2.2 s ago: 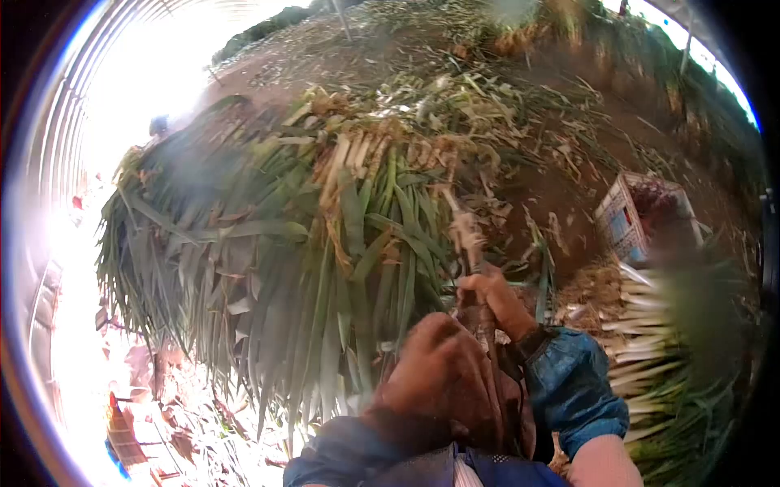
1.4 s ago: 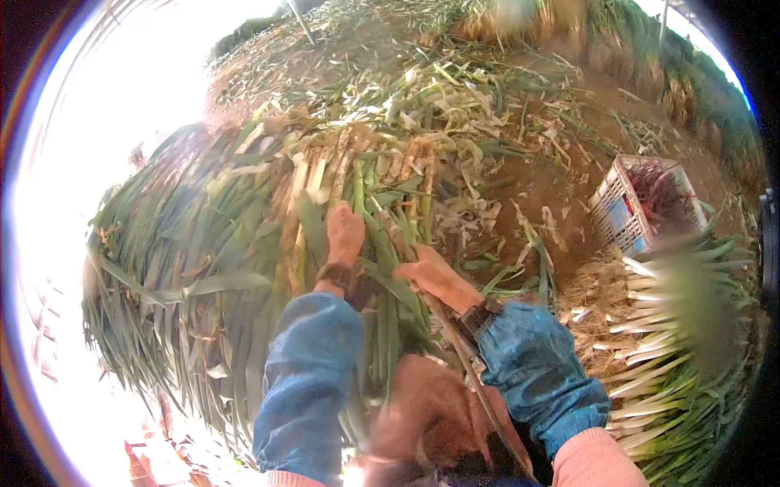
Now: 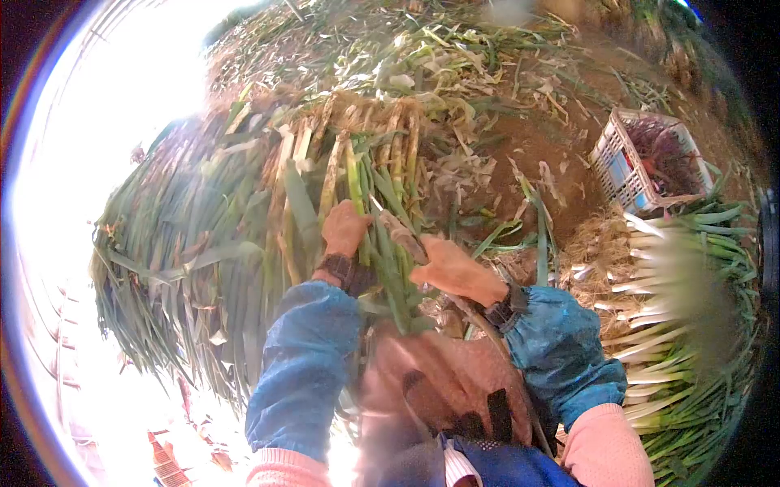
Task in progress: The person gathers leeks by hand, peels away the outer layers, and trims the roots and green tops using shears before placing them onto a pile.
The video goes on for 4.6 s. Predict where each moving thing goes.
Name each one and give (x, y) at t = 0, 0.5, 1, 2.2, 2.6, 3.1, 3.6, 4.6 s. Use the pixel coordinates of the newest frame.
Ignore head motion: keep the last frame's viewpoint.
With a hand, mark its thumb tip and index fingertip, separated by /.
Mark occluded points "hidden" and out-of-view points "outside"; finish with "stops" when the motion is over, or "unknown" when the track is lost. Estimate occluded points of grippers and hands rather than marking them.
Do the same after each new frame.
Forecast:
metal nozzle tool with hose: (401, 236) (397, 234) (390, 226) (415, 228) (378, 276) (385, 268) (389, 249) (397, 285)
slender leek: (364, 231) (371, 259) (369, 287) (391, 297) stops
leek with trailing white skin: (327, 205) (327, 205) (327, 205) (327, 205) (320, 273) (331, 239) (336, 256) (346, 261)
left hand: (371, 219)/(352, 214) (374, 253)/(358, 247) (369, 283)/(359, 270) (368, 262)/(358, 251) (323, 277)/(311, 268) (336, 236)/(323, 224) (314, 111)/(318, 106) (350, 261)/(335, 255)
right hand: (415, 274)/(422, 254) (409, 271)/(421, 256) (404, 262)/(415, 248) (418, 254)/(434, 236) (400, 318)/(407, 285) (405, 309)/(412, 275) (406, 294)/(416, 265) (425, 331)/(432, 303)

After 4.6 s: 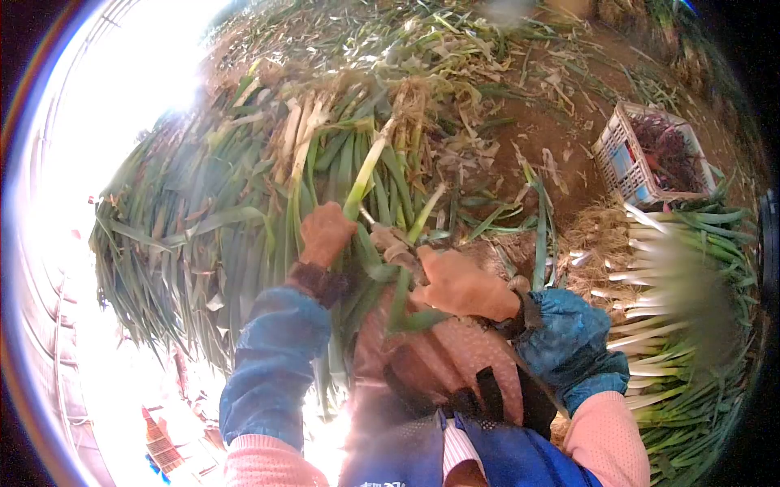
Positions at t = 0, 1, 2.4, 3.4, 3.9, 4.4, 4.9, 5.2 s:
metal nozzle tool with hose: (395, 246) (376, 195) (344, 223) (374, 214) (355, 213) (346, 231) (350, 224) (347, 219)
leek with trailing white skin: (346, 222) (331, 257) (348, 217) stops
thin scraggly leek: hidden hidden hidden (375, 82) (525, 139) stops
long white-stemmed leek: hidden hidden (302, 204) (300, 199) (300, 196) (307, 213) (300, 267) (306, 307)
left hand: (350, 227)/(336, 221) (328, 294)/(327, 269) (290, 220)/(284, 210) (321, 16)/outside (314, 200)/(300, 192) (314, 215)/(310, 211) (307, 281)/(306, 251) (319, 330)/(319, 290)
right hand: (420, 292)/(428, 266) (388, 230)/(401, 215) (367, 265)/(374, 238) (379, 252)/(394, 230) (373, 252)/(383, 229) (369, 269)/(376, 245) (370, 263)/(378, 238) (366, 259)/(378, 237)

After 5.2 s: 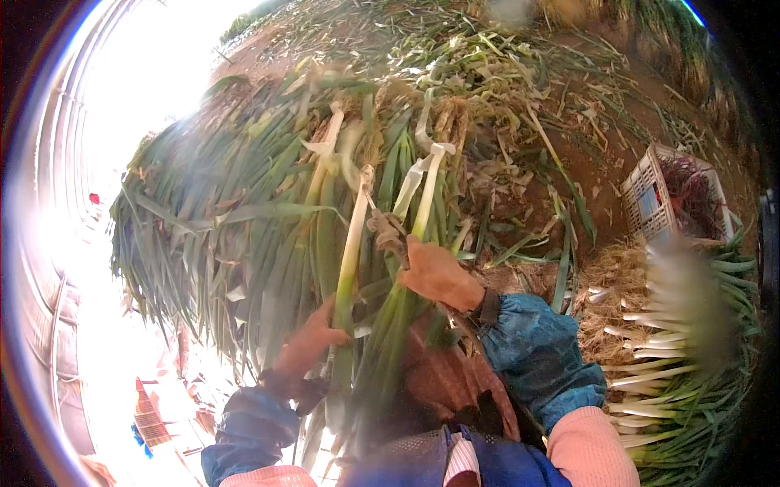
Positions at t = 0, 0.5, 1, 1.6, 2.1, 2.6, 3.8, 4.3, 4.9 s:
metal nozzle tool with hose: (389, 233) (396, 227) (397, 225) (376, 262) (385, 244) (378, 253) (405, 221) (404, 227) (409, 215)
long white-stemmed leek: (341, 314) (349, 307) (388, 212) stops
thick white-stemmed leek: (310, 205) (310, 205) (310, 205) (342, 226) (334, 212) (337, 234) (362, 279) (363, 295) (381, 228)
left hand: (348, 337)/(350, 298) (359, 334)/(357, 293) (306, 232)/(292, 227) (346, 247)/(337, 241) (340, 223)/(329, 218) (345, 237)/(341, 225) (367, 299)/(354, 262) (368, 310)/(350, 284) (370, 204)/(358, 195)
right hand: (403, 274)/(416, 254) (409, 269)/(422, 245) (411, 270)/(424, 249) (398, 303)/(408, 278) (401, 286)/(414, 270) (398, 294)/(410, 272) (415, 260)/(427, 245) (413, 263)/(424, 248) (421, 249)/(437, 229)

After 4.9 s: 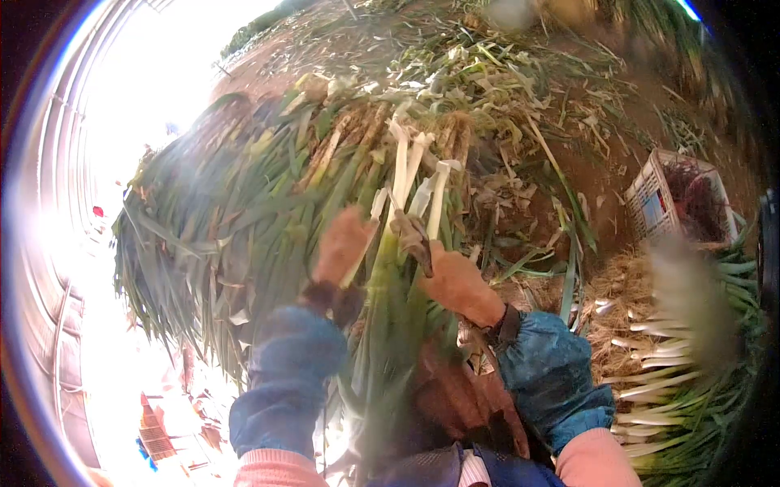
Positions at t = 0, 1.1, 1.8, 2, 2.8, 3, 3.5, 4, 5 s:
metal nozzle tool with hose: (413, 239) (354, 265) (357, 253) (345, 273) (336, 276) (335, 255) (364, 255) (303, 316) (318, 261)
slim white-stemmed leek: hidden (320, 259) (316, 226) (305, 265) (299, 362) (289, 374) (270, 306) stops
long green-topped leek: hidden hidden hidden hidden hidden hidden (274, 245) (259, 287) (277, 356)
left hand: (373, 227)/(361, 218) (330, 271)/(325, 271) (326, 227)/(324, 228) (318, 269)/(315, 264) (336, 360)/(331, 346) (334, 367)/(332, 353) (301, 248)/(295, 240) (282, 284)/(276, 278) (306, 364)/(305, 349)
right hand: (426, 274)/(441, 252) (372, 290)/(373, 286) (378, 292)/(394, 281) (368, 311)/(383, 289) (357, 312)/(370, 297) (351, 293)/(361, 274) (381, 293)/(395, 271) (329, 356)/(342, 333) (339, 301)/(348, 277)

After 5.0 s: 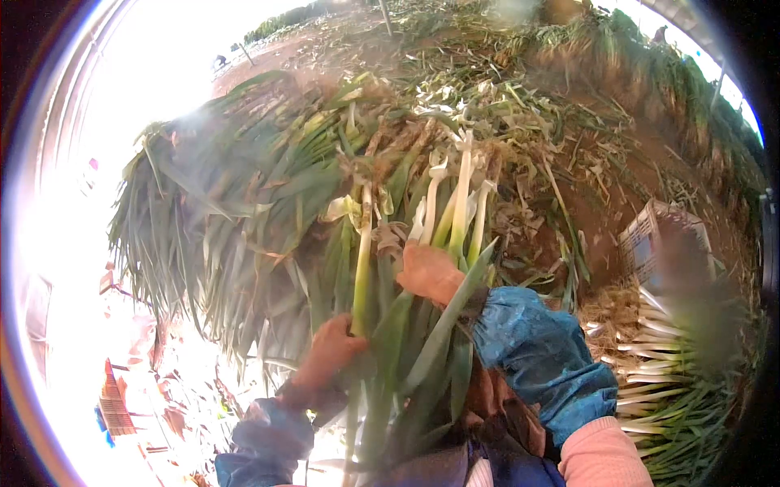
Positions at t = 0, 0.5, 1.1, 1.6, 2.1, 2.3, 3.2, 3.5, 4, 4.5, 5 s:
metal nozzle tool with hose: (391, 239) (392, 242) (435, 234) (445, 231) (394, 278) (390, 296) (421, 252) (448, 225) (443, 241) (457, 205) (442, 224)
long green-topped leek: (360, 319) (367, 306) (423, 270) (404, 298) (404, 298) (404, 298) (404, 298) (404, 298) (404, 298) (404, 298) hidden
stout white-stemmed leek: hidden hidden hidden (355, 218) (354, 244) (354, 252) (380, 282) (408, 278) (409, 284) (416, 281) (405, 257)
left hand: (360, 339)/(355, 326) (373, 324)/(361, 317) (417, 287)/(406, 270) (375, 247)/(370, 234) (358, 258)/(342, 247) (361, 268)/(342, 258) (384, 300)/(373, 289) (412, 305)/(405, 293) (413, 307)/(401, 297) (417, 300)/(406, 292) (302, 214)/(296, 211)
right hand: (407, 278)/(416, 258) (409, 281)/(417, 263) (448, 269)/(458, 254) (455, 271)/(468, 254) (419, 317)/(431, 302) (416, 332)/(425, 315) (437, 295)/(450, 275) (457, 266)/(470, 251) (457, 275)/(468, 269) (459, 243)/(474, 231) (450, 256)/(464, 242)

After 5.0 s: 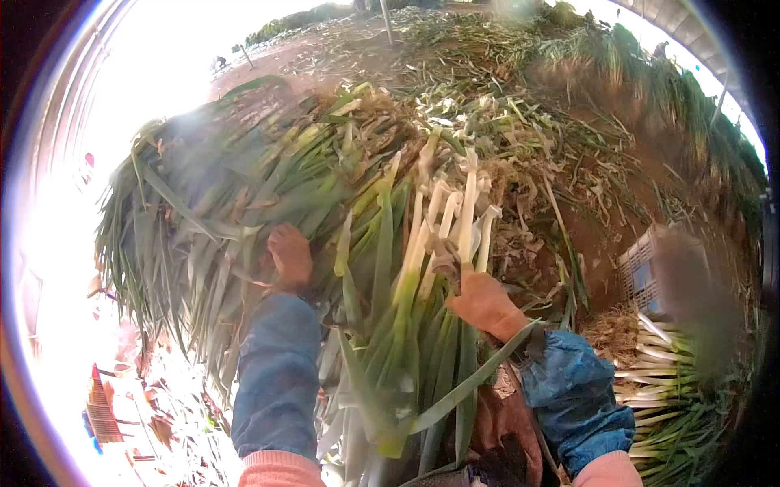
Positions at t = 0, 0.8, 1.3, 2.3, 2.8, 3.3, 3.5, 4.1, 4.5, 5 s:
metal nozzle tool with hose: (445, 259) (412, 287) (405, 285) (389, 292) (386, 273) (444, 272) (432, 276) (361, 313) (354, 327) (362, 316)
leafy white-stemmed leek: hidden (349, 285) (360, 239) (352, 348) (352, 345) (403, 284) stops
thick green leek: hidden hidden hidden hidden hidden hidden (310, 239) (314, 328) (320, 348) (318, 292)
left hand: (292, 238)/(285, 234) (360, 319)/(351, 311) (372, 252)/(357, 240) (361, 381)/(348, 355) (358, 379)/(348, 357) (362, 250)/(346, 237) (312, 251)/(294, 243) (322, 345)/(302, 328) (332, 375)/(312, 361) (327, 296)/(322, 290)
right hand: (453, 296)/(468, 280) (428, 327)/(441, 308) (426, 328)/(436, 305) (405, 333)/(419, 316) (398, 309)/(411, 291) (455, 311)/(469, 295) (445, 315)/(457, 298) (388, 353)/(398, 327) (384, 363)/(391, 342) (390, 355)/(399, 333)

